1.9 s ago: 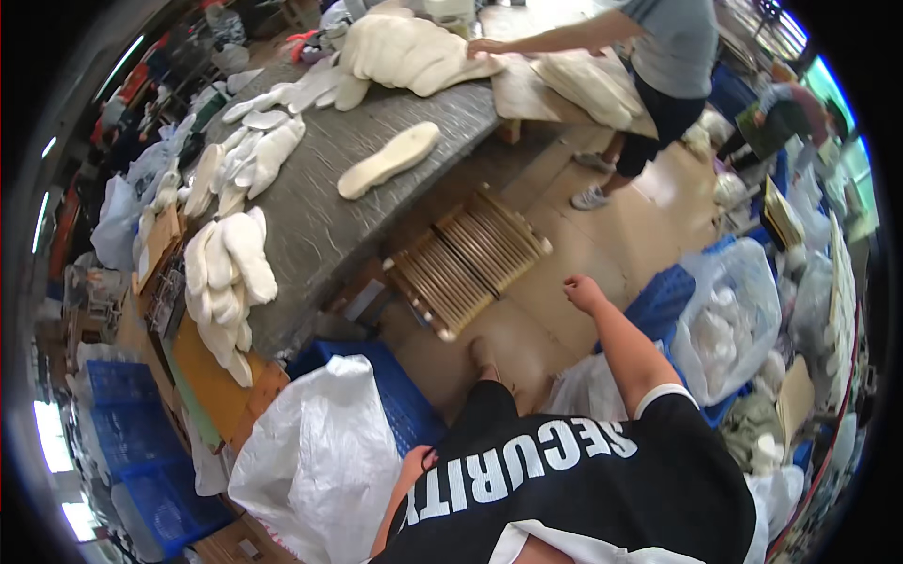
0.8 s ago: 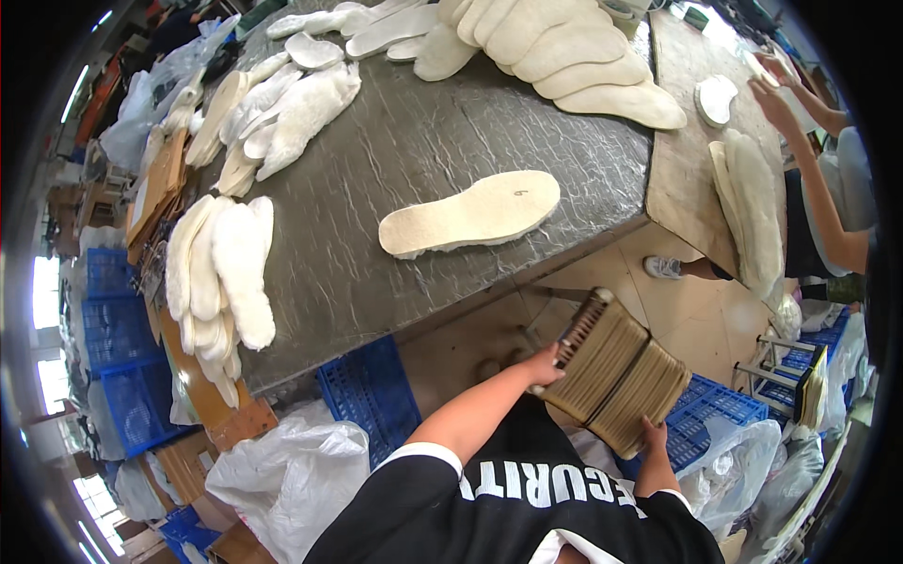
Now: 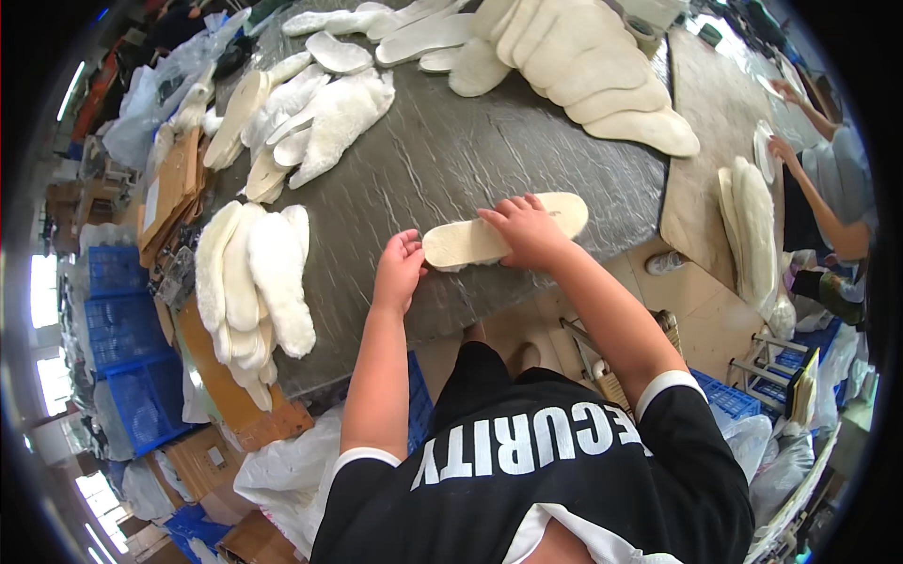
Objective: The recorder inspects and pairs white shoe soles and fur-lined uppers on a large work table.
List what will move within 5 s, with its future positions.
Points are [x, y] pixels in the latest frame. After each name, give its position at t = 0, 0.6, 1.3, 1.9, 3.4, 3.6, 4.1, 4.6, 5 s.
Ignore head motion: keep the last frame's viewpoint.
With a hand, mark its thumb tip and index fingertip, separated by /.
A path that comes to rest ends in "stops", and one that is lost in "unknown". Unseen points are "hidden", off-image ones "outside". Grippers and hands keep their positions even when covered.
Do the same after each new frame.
white fur-lined insole: [501, 233] [467, 248] [513, 300] [474, 294] [468, 293] [467, 294] [466, 301] stops
left hand: [416, 250]/[407, 233] [433, 258]/[442, 243] [465, 285]/[464, 279] [443, 298]/[445, 268] [443, 296]/[446, 284] [441, 298]/[448, 292] [435, 297]/[436, 289] [437, 309]/[436, 304] [443, 309]/[444, 296]
right hand: [510, 262]/[480, 214] [490, 250]/[443, 254] [509, 289]/[456, 296] [496, 319]/[502, 310] [484, 317]/[479, 300] [483, 314]/[478, 299] [483, 317]/[484, 304] [483, 321]/[480, 305] [476, 317]/[481, 302]

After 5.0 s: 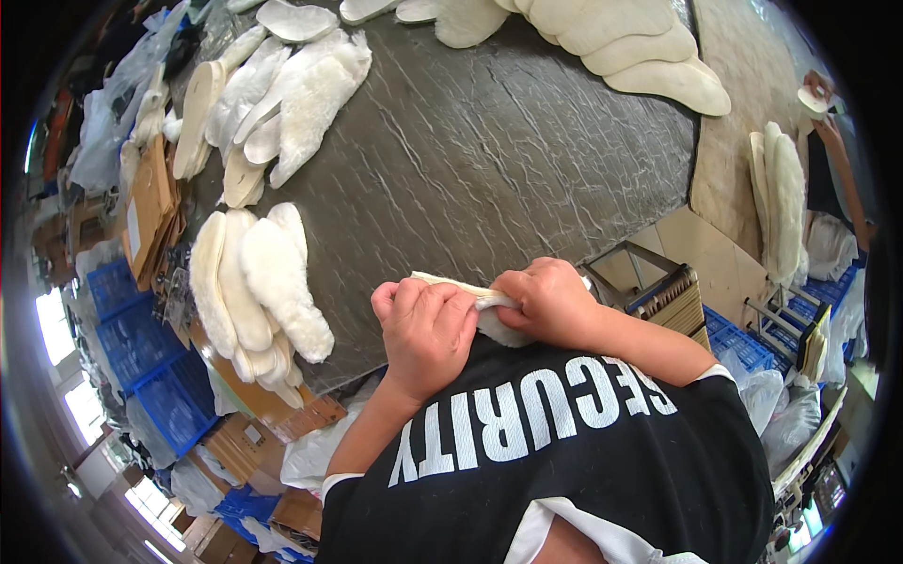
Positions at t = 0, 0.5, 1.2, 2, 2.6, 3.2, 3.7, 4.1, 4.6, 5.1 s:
white fur-lined insole: [490, 307] [490, 302] [490, 301] [489, 301] [468, 278] [456, 238] [461, 215] [437, 197] [491, 222] [472, 269]
left hand: [466, 311]/[466, 303] [462, 309]/[473, 304] [461, 294]/[461, 289] [458, 303]/[451, 286] [442, 285]/[407, 248] [358, 188]/[362, 165] [409, 181]/[422, 174] [416, 184]/[410, 175] [484, 226]/[490, 225] [434, 242]/[448, 227]
right hand: [501, 312]/[505, 296] [498, 299]/[494, 283] [498, 296]/[492, 281] [506, 307]/[499, 290] [508, 295]/[487, 275] [491, 285]/[450, 234] [500, 253]/[456, 185] [499, 288]/[453, 237] [492, 210]/[491, 199] [478, 259]/[485, 256]

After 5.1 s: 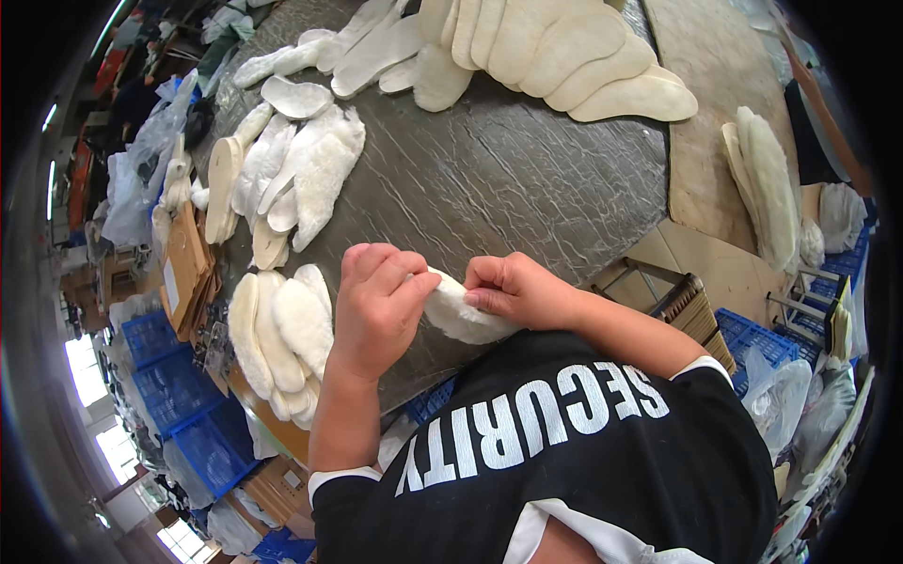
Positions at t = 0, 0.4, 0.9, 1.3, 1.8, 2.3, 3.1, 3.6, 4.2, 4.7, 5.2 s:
white fur-lined insole: [460, 310] [485, 330] [488, 341] [477, 342] [487, 334] [465, 299] [420, 350] [421, 349] [421, 344] [421, 335] [437, 349]
left hand: [425, 291]/[432, 278] [445, 324]/[449, 308] [447, 350]/[448, 338] [426, 331]/[430, 318] [449, 349]/[441, 350] [478, 377]/[475, 373] [375, 344]/[362, 345] [379, 353]/[366, 352] [387, 358]/[370, 352] [412, 367]/[363, 330] [412, 362]/[416, 350]
right hand: [466, 301]/[474, 298] [448, 293]/[459, 304] [441, 302]/[451, 307] [435, 310]/[436, 310] [434, 290]/[440, 299] [424, 245]/[432, 254] [441, 361]/[426, 352] [453, 362]/[445, 345] [441, 360]/[437, 337] [446, 353]/[443, 327] [465, 367]/[448, 338]

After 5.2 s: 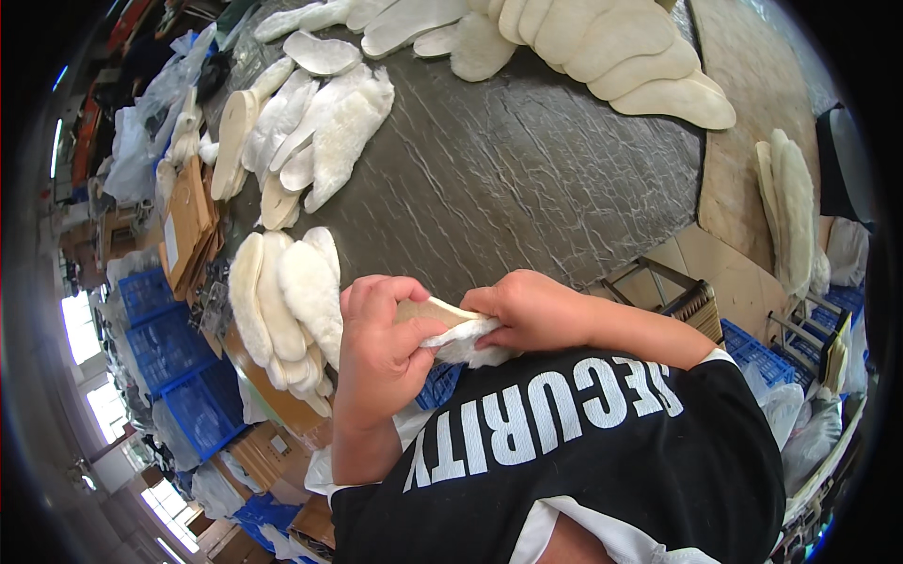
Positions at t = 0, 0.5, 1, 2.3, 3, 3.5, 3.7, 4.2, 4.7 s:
white fur-lined insole: [457, 330] [482, 309] [475, 290] [470, 289] [441, 297] [434, 301] [435, 302] [448, 313] [452, 320]
left hand: [429, 342]/[436, 330] [458, 333]/[469, 321] [490, 357]/[493, 351] [427, 293]/[424, 286] [412, 303]/[404, 290] [410, 307]/[403, 298] [414, 310]/[406, 300] [421, 319]/[414, 311] [428, 325]/[417, 317]
right hand: [483, 351]/[468, 318] [472, 312]/[457, 306] [446, 251]/[452, 254] [477, 295]/[473, 260] [459, 312]/[451, 288] [451, 316]/[447, 292] [453, 314]/[454, 296] [476, 318]/[466, 307] [485, 323]/[472, 313]

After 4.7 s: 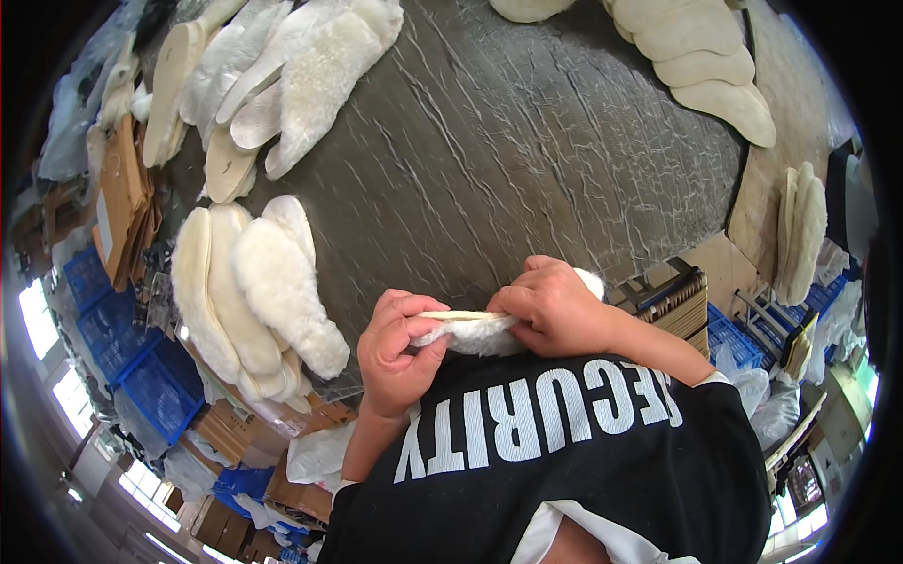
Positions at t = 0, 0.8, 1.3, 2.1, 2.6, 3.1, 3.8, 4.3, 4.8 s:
white fur-lined insole: [480, 329] [488, 335] [501, 344] [536, 370] [551, 361] [556, 370] [599, 274] [504, 247] [506, 240]
left hand: [450, 336]/[439, 329] [450, 351]/[439, 341] [459, 357]/[450, 356] [523, 398]/[508, 403] [530, 385]/[521, 399] [531, 389]/[519, 398] [525, 367]/[519, 331] [432, 293]/[430, 288] [437, 286]/[433, 288]
right hand: [514, 328]/[502, 318] [510, 337]/[497, 322] [524, 345]/[507, 331] [540, 354]/[531, 348] [548, 352]/[535, 337] [565, 356]/[553, 349] [556, 352]/[566, 357] [494, 275]/[473, 230] [481, 269]/[465, 212]

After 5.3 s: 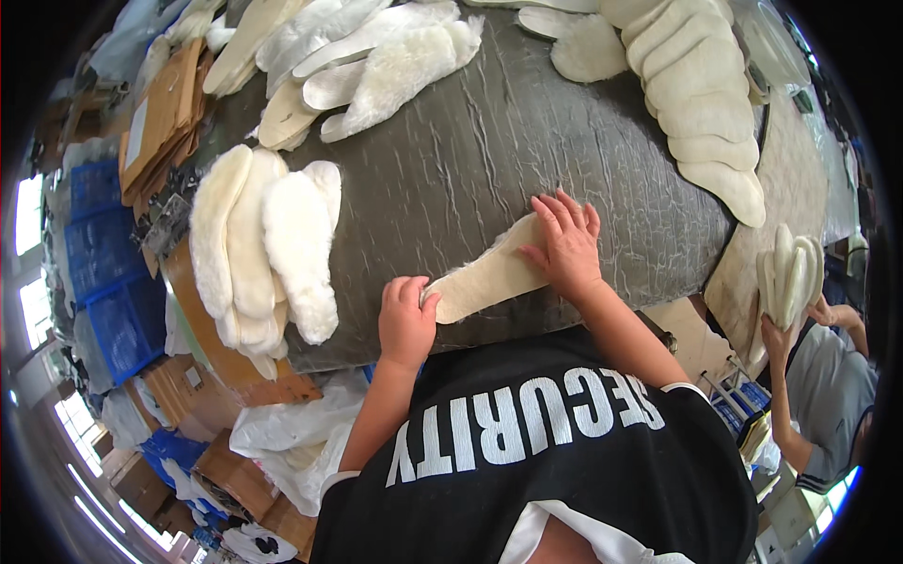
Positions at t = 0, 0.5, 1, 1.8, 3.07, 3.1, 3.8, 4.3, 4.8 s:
white fur-lined insole: [501, 269] [519, 261] [500, 265] [500, 217] [227, 53] [244, 43] hidden hidden hidden
stack of fur-lined insoles: [789, 279] [789, 279] [789, 279] [789, 279] [789, 279] [789, 279] [789, 279] [789, 279] [781, 313]
left hand: [438, 295]/[426, 285] [483, 279]/[476, 267] [429, 269]/[429, 268] [420, 228]/[415, 222] [201, 92]/[206, 92] [204, 90]/[208, 89] [617, 137]/[617, 121] [748, 235]/[770, 224] [749, 232]/[754, 228]
right hand: [522, 249]/[533, 201] [548, 240]/[558, 213] [574, 217]/[566, 206] [604, 207]/[595, 194] [605, 278]/[604, 277] [606, 281]/[606, 280] [589, 264]/[586, 258] [726, 312]/[722, 304] [740, 281]/[732, 278]

